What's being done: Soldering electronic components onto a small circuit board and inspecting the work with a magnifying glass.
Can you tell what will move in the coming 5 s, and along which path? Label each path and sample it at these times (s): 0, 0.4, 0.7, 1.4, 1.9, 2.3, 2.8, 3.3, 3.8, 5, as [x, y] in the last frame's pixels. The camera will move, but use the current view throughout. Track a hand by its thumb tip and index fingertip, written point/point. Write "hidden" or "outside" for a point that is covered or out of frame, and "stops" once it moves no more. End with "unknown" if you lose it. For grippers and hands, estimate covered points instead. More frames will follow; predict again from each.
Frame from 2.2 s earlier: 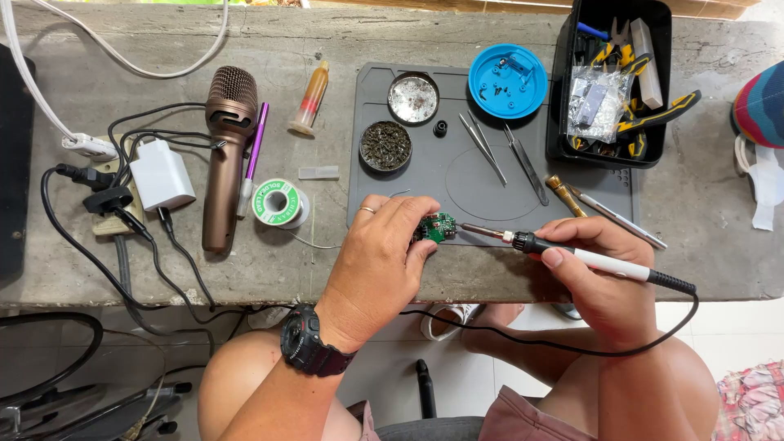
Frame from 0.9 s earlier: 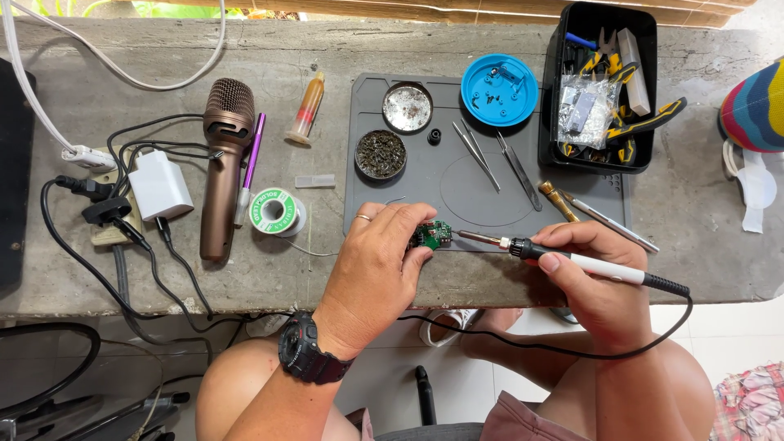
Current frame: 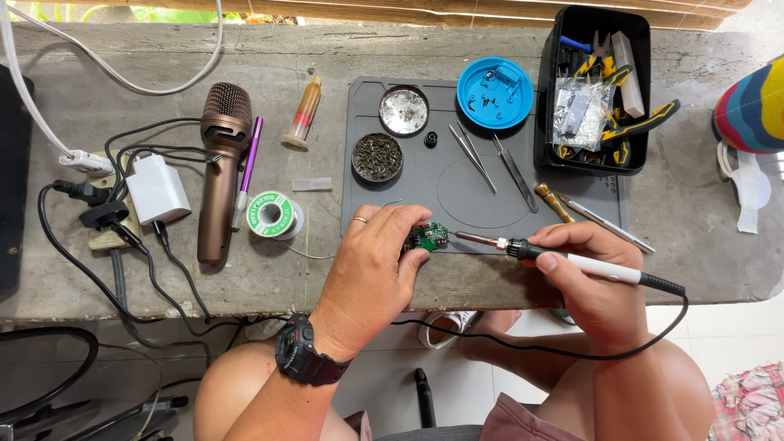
small green circuit board: [428, 236] [427, 237] [427, 236] [429, 239] [435, 229] [441, 226] [446, 227] [450, 224] [436, 230] [436, 230]
white and black soldering iron: [564, 258] [562, 259] [562, 259] [582, 243] [587, 239] [584, 240] [581, 244] [581, 244] [567, 263] [562, 262]
left hand: [420, 251]/[427, 221] [421, 250]/[429, 222] [421, 251]/[428, 221] [420, 250]/[430, 221] [448, 245]/[426, 221] [461, 239]/[429, 223] [462, 238]/[436, 221] [453, 236]/[441, 216] [420, 236]/[438, 209] [419, 234]/[438, 209]
right hand: [541, 256]/[543, 247] [538, 256]/[541, 247] [537, 256]/[541, 247] [582, 240]/[571, 229] [598, 234]/[579, 225] [593, 235]/[574, 225] [587, 236]/[568, 227] [587, 236]/[569, 227] [552, 251]/[545, 252] [545, 252]/[539, 251]

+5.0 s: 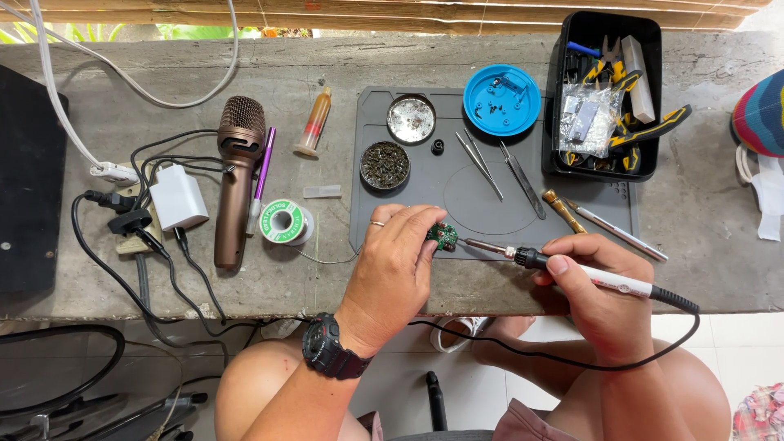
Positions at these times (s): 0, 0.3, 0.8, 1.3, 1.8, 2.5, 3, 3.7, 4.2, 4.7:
right hand: [553, 258]/[547, 258] [552, 258]/[546, 255] [550, 258]/[545, 255] [552, 258]/[543, 256] [551, 255]/[544, 256] [549, 255]/[543, 255] [549, 256]/[544, 254] [548, 257]/[543, 256] [568, 248]/[558, 249] [553, 258]/[546, 258]

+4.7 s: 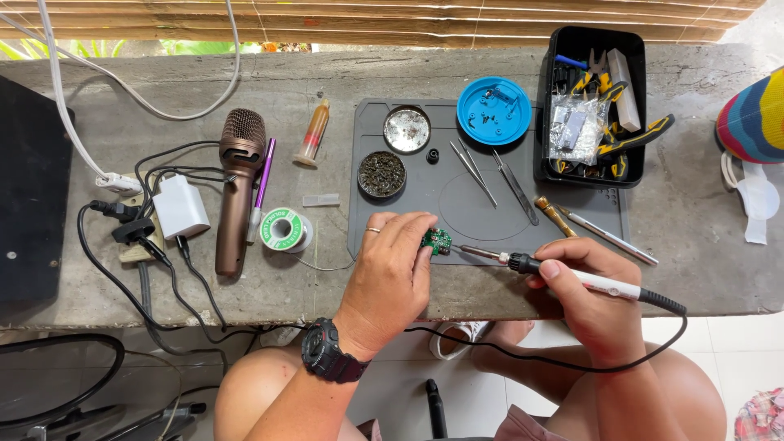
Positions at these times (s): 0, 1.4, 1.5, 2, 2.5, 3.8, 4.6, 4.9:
small green circuit board: [436, 241] [436, 241] [437, 242] [438, 248] [420, 267] stops
white and black soldering iron: [562, 273] [580, 266] [576, 267] [566, 277] outside outside hidden hidden
left hand: [423, 248]/[435, 220] [423, 248]/[437, 220] [423, 249]/[437, 221] [425, 247]/[432, 220] outside/[345, 439] [112, 331]/[101, 296] outside outside
right hand: [545, 263]/[539, 264] [568, 254]/[558, 251] [565, 253]/[555, 252] [558, 292]/[571, 267] outside outside outside outside

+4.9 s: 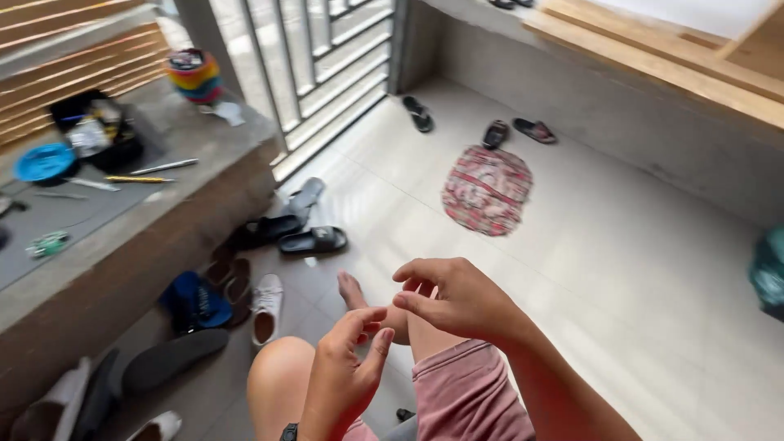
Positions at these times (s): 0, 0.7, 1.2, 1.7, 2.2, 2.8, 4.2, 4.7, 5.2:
left hand: [387, 333]/[387, 313] outside outside outside outside outside unknown
right hand: [396, 299]/[393, 286] outside outside outside outside outside unknown

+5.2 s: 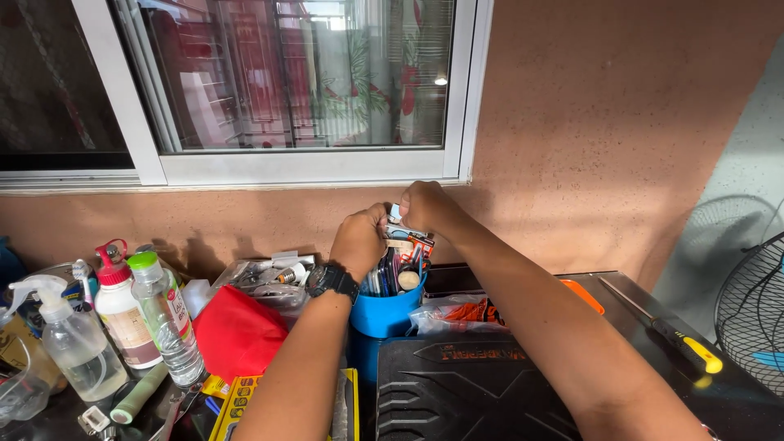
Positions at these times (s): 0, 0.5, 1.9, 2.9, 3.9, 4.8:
left hand: [383, 227]/[383, 230] [382, 237]/[383, 232] outside unknown
right hand: [401, 222]/[404, 213] [400, 217]/[397, 208] outside unknown

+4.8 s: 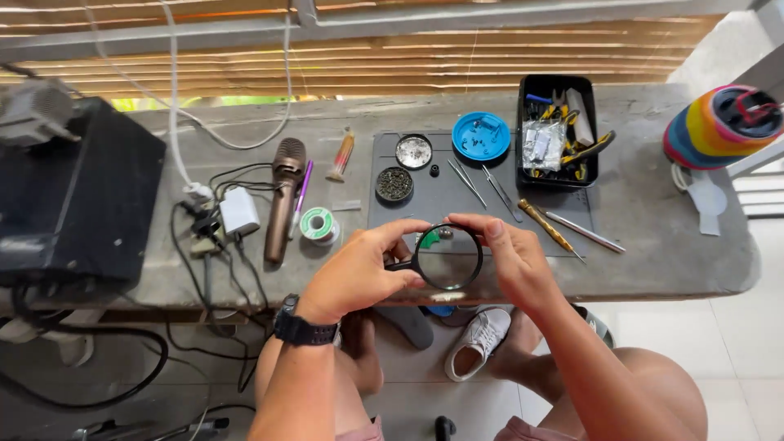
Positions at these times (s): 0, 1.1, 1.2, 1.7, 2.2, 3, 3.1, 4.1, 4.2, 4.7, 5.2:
small green circuit board: [435, 238] [435, 238] [435, 238] [435, 238] [435, 238] [435, 238] [435, 238] [435, 238] [435, 238] [435, 238] [428, 219]
black magnifying glass: [446, 257] [450, 249] [453, 247] [457, 246] [457, 245] [454, 241] [454, 242] [453, 242] [454, 239] [434, 234] [431, 226]
left hand: [417, 280]/[431, 229] [421, 266]/[427, 227] [424, 264]/[429, 225] [428, 259]/[422, 237] [425, 256]/[422, 236] [419, 252]/[422, 229] [421, 252]/[423, 230] [441, 287]/[444, 205] [441, 285]/[444, 203] [420, 273]/[423, 196] [418, 263]/[421, 192]
right hand: [491, 218]/[451, 216] [500, 220]/[468, 220] [506, 220]/[473, 220] [512, 224]/[479, 219] [512, 225]/[479, 220] [451, 295]/[467, 202] [445, 290]/[465, 203] [439, 291]/[458, 202] [446, 290]/[460, 200] [440, 259]/[448, 228] [439, 224]/[443, 203]

